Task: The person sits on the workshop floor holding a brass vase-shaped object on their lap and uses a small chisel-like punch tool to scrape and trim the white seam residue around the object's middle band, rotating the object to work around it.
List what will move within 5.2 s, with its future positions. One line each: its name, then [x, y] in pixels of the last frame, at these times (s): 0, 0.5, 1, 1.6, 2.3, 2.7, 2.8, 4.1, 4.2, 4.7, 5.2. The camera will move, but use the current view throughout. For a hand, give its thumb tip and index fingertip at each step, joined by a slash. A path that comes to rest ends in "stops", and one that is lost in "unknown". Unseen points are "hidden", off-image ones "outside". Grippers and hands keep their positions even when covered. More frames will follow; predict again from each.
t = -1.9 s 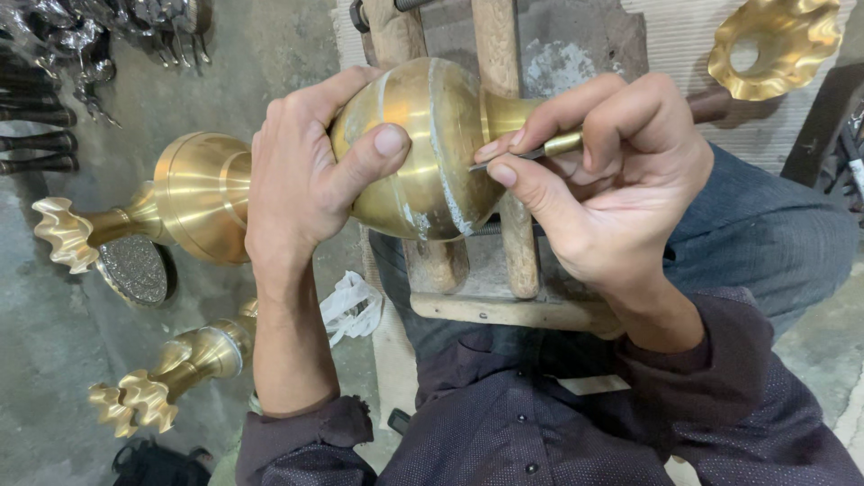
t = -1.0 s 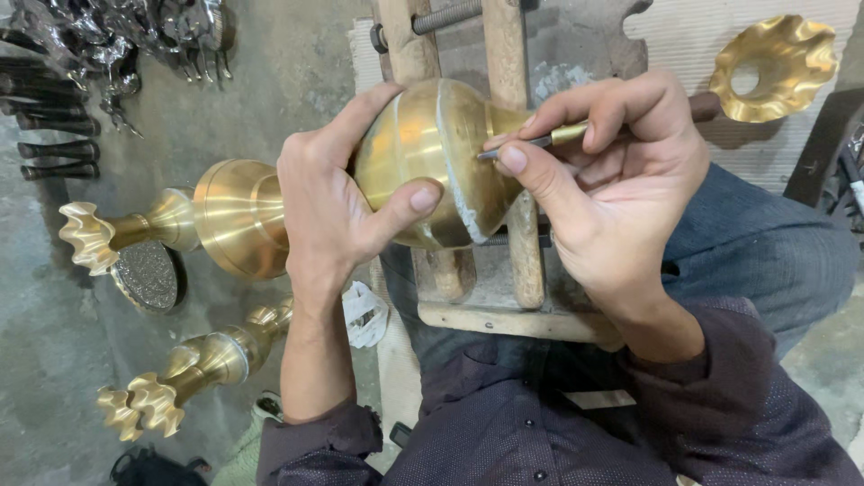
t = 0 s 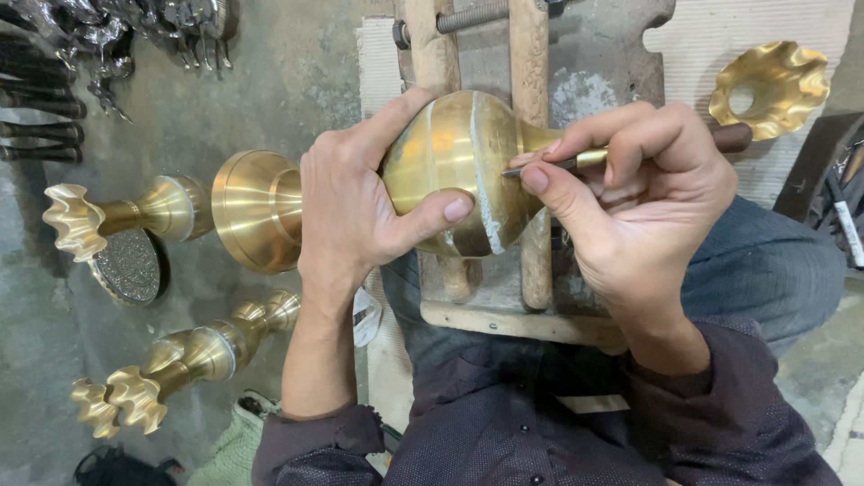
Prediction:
brass vase body with white seam: [401, 186] [403, 183] [411, 207] [430, 238] [419, 321] [414, 321] [424, 326] [534, 243] [522, 233] [514, 221] [505, 220]
small chisel with wooden handle: [599, 157] [603, 161] [605, 186] [713, 274] [670, 323] [670, 335] [667, 340] [802, 295] [792, 289] [753, 271] [621, 242]
left hand: [477, 203]/[430, 101] [476, 202]/[430, 101] [496, 278]/[428, 121] [485, 294]/[402, 205] [500, 356]/[333, 328] [474, 389]/[305, 264] [478, 397]/[313, 258] [393, 304]/[409, 217] [382, 289]/[405, 216] [423, 309]/[288, 178] [446, 305]/[368, 184]
right hand: [536, 162]/[608, 172] [536, 172]/[613, 182] [556, 190]/[615, 180] [666, 283]/[732, 288] [638, 330]/[679, 335] [620, 338]/[639, 318] [610, 341]/[621, 320] [737, 277]/[741, 259] [723, 255]/[726, 232] [706, 210]/[709, 195] [559, 233]/[662, 141]

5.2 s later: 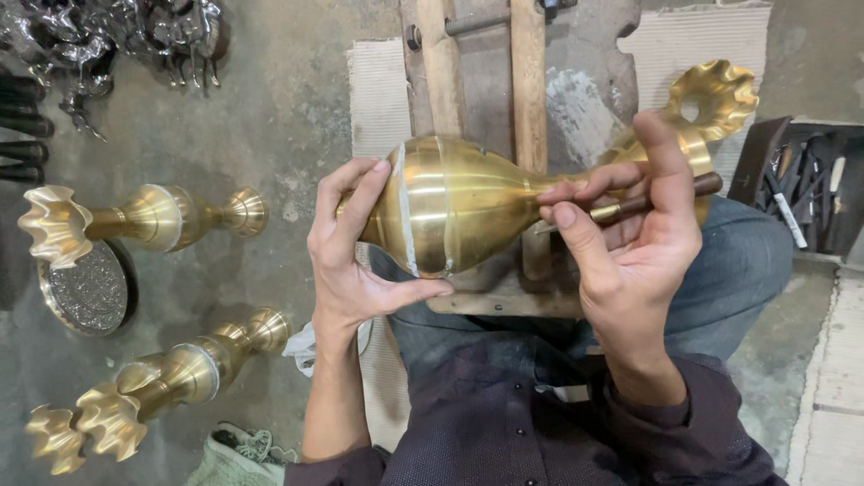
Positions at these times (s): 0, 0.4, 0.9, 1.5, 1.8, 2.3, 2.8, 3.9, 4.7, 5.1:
small chisel with wooden handle: [616, 211] [606, 203] [606, 205] [598, 204] [597, 202] [594, 195] [594, 191] [595, 181] stops
left hand: [454, 287]/[383, 168] [457, 291]/[383, 174] [460, 297]/[387, 182] [463, 298]/[387, 177] [463, 291]/[384, 171] [458, 286]/[388, 164] [455, 274]/[383, 156] [448, 266]/[379, 147] [453, 270]/[394, 151] [447, 267]/[388, 145]
right hand: [561, 206]/[643, 121] [549, 208]/[615, 139] [553, 200]/[620, 148] [553, 203]/[600, 197] [549, 203]/[609, 199] [546, 191]/[607, 186] [545, 189]/[613, 179] [545, 181]/[610, 173] stops

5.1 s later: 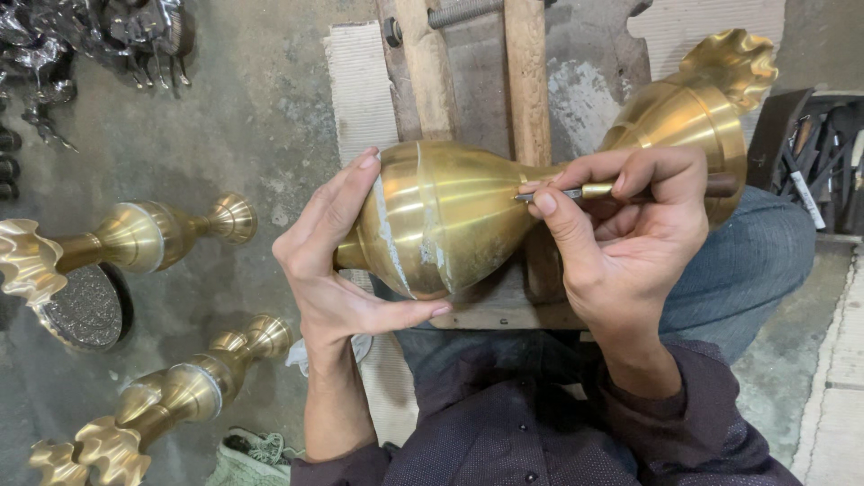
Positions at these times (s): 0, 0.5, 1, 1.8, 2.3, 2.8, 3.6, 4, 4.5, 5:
left hand: [447, 286]/[373, 160] [441, 283]/[367, 154] [453, 292]/[388, 180] [438, 284]/[371, 153] [451, 296]/[370, 161] [456, 276]/[381, 169] [439, 274]/[373, 149] [450, 278]/[365, 153] [467, 275]/[382, 165] [467, 278]/[377, 152]

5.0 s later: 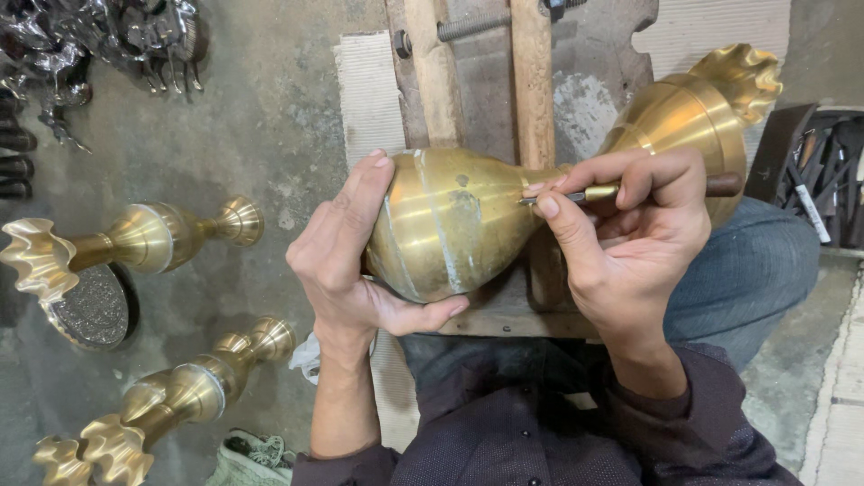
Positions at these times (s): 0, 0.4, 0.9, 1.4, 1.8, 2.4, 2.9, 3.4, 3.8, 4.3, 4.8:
left hand: [470, 285]/[385, 160] [466, 278]/[385, 161] [478, 315]/[383, 167] [474, 283]/[391, 170] [471, 281]/[391, 159] [475, 282]/[391, 170] [467, 277]/[390, 160] [462, 273]/[384, 156] [477, 298]/[397, 174] [468, 279]/[394, 159] [456, 269]/[392, 158]

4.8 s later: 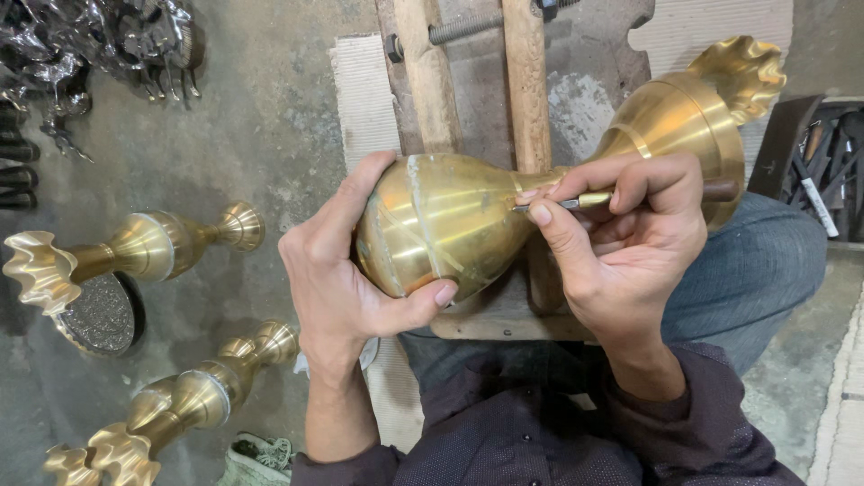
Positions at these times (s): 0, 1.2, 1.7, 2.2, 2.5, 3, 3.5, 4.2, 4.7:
left hand: [453, 275]/[387, 164] [469, 281]/[379, 167] [474, 318]/[387, 177] [463, 286]/[390, 172] [458, 280]/[387, 169] [458, 294]/[368, 168] [472, 295]/[377, 186] [465, 290]/[372, 158] [466, 303]/[387, 182]
right hand: [548, 205]/[618, 197] [543, 198]/[612, 191] [545, 195]/[613, 198] [543, 194]/[616, 185] [543, 194]/[618, 186] [546, 196]/[616, 196] [543, 195]/[611, 202] [543, 188]/[615, 182] [552, 202]/[621, 195]

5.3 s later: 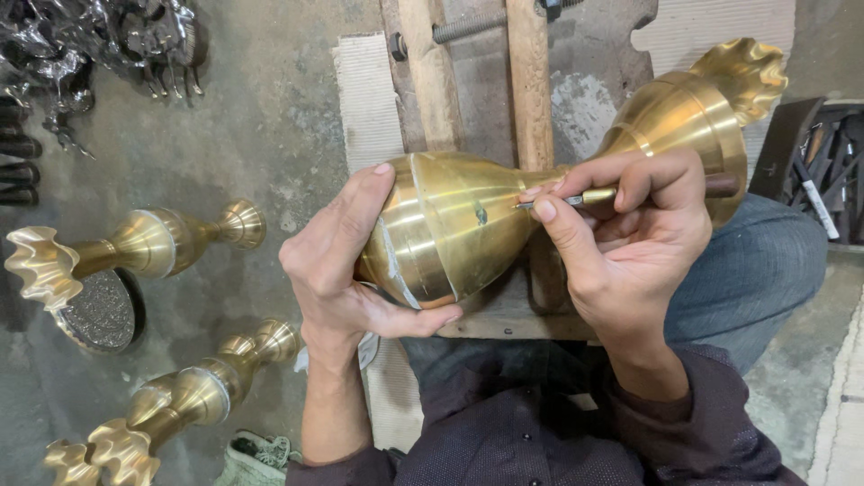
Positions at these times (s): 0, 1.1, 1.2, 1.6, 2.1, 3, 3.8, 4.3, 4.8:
brass vase body with white seam: [506, 204] [499, 192] [498, 191] [497, 188] [496, 183] [492, 173] [493, 169] [510, 154] [514, 159]
small chisel with wooden handle: [607, 194] [603, 181] [602, 180] [601, 178] [601, 176] [599, 175] [598, 178] [703, 234] [718, 257]
left hand: [464, 293]/[387, 167] [447, 278]/[369, 152] [447, 276]/[369, 152] [439, 269]/[368, 145] [436, 264]/[368, 136] [430, 249]/[368, 120] [426, 236]/[372, 107] [416, 200]/[385, 83] [427, 196]/[391, 82]
right hand: [547, 195]/[619, 195] [543, 180]/[622, 171] [543, 182]/[619, 173] [541, 178]/[617, 169] [539, 177]/[613, 170] [537, 175]/[610, 171] [535, 173]/[604, 175] [645, 224]/[715, 233] [655, 261]/[721, 248]

